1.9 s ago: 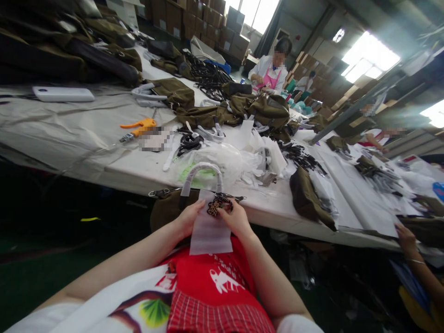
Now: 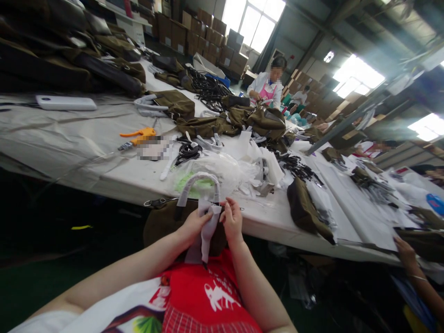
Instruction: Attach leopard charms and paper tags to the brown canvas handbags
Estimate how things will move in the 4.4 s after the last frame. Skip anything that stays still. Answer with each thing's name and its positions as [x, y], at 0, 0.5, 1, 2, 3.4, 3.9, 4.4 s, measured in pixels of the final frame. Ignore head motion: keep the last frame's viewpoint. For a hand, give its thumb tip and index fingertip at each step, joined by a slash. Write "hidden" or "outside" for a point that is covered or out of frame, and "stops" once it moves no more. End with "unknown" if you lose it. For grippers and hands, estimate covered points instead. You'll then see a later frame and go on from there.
brown canvas handbag: [173, 224] [172, 223] [190, 229] [174, 221] hidden [192, 215] [188, 226]
white wrapping paper: [207, 231] [193, 235] [185, 233] [193, 239] hidden [205, 223] [201, 235]
left hand: [215, 213]/[214, 209] [210, 217]/[211, 208] [206, 216]/[208, 212] [206, 216]/[209, 217] unknown
right hand: [226, 205]/[224, 201] [216, 208]/[217, 208] [217, 212]/[215, 208] [210, 211]/[211, 221] [273, 182]/[272, 182] [273, 181]/[271, 185] [246, 202]/[245, 206]

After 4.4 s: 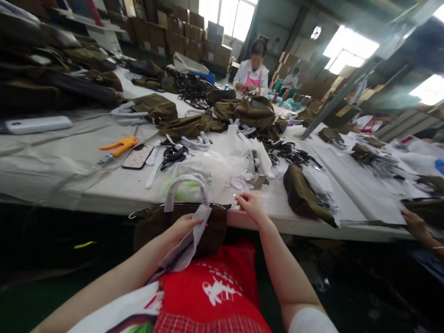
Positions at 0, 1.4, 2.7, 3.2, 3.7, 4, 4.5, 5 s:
white wrapping paper: [191, 239] [185, 225] [182, 237] [185, 235] [188, 232] [190, 233] [189, 233] [178, 231]
left hand: [206, 218]/[205, 222] [174, 230]/[182, 219] [188, 231]/[188, 239] unknown
right hand: [236, 198]/[236, 202] [183, 226]/[184, 236] [232, 191]/[232, 196] [261, 170]/[260, 175] [260, 182]/[262, 188] [221, 209]/[221, 214] [189, 232]/[205, 238] [173, 237]/[175, 244]

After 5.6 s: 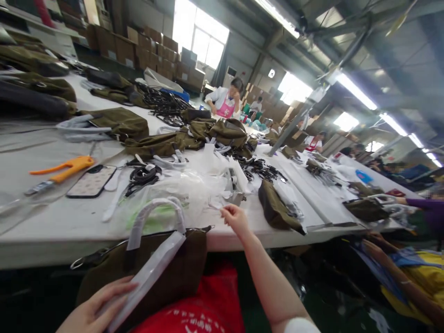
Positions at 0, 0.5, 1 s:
right hand: [220, 210]/[219, 214] [240, 186]/[241, 191] [238, 202]/[240, 207]

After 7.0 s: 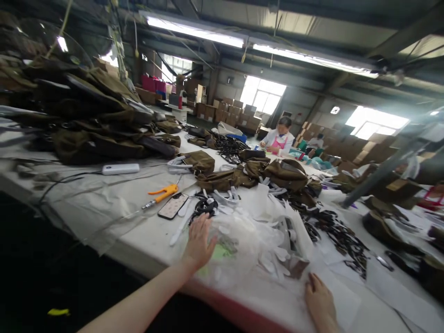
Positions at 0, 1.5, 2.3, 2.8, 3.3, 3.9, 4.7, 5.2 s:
brown canvas handbag: [221, 180] hidden outside outside outside outside outside outside
right hand: [309, 285]/[308, 274] [320, 286]/[315, 279] outside/[216, 294] outside outside/[253, 310] outside/[205, 325] outside outside

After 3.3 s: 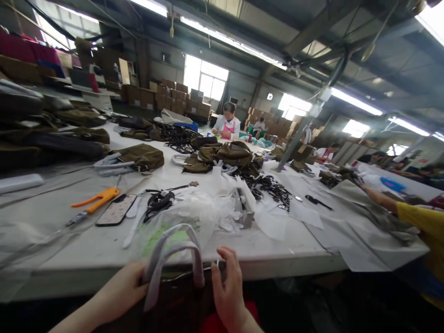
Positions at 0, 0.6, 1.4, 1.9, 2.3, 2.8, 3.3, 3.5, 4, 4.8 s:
brown canvas handbag: [177, 301] outside [166, 332] [161, 323] [162, 324] [155, 324] [156, 328] [151, 328] [153, 328] [160, 325]
right hand: [213, 270]/[210, 258] [179, 289]/[172, 287] [152, 327]/outside [183, 293]/[181, 299] [161, 321]/[155, 314] [157, 324]/[161, 320] [184, 231]/[183, 232] [182, 238]/[180, 234] [179, 241]/[177, 239] [181, 238]/[180, 239]

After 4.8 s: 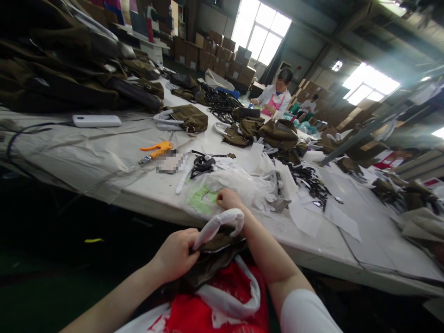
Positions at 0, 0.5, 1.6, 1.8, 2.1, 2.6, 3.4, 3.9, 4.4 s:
brown canvas handbag: [208, 259] [200, 255] [209, 255] [203, 261] [214, 260] [223, 257] stops
left hand: [195, 251]/[202, 251] [202, 228]/[202, 228] [217, 236]/[214, 237] [214, 237]/[212, 237] [211, 248]/[218, 233] [220, 247]/[217, 244] [218, 243]/[217, 238] stops
right hand: [220, 200]/[219, 200] [214, 237]/[209, 237] [211, 243]/[211, 246] [195, 258]/[193, 263] [196, 252]/[196, 260] [220, 242]/[223, 252] [275, 214]/[270, 211] [284, 216]/[281, 216] [295, 218]/[290, 214]

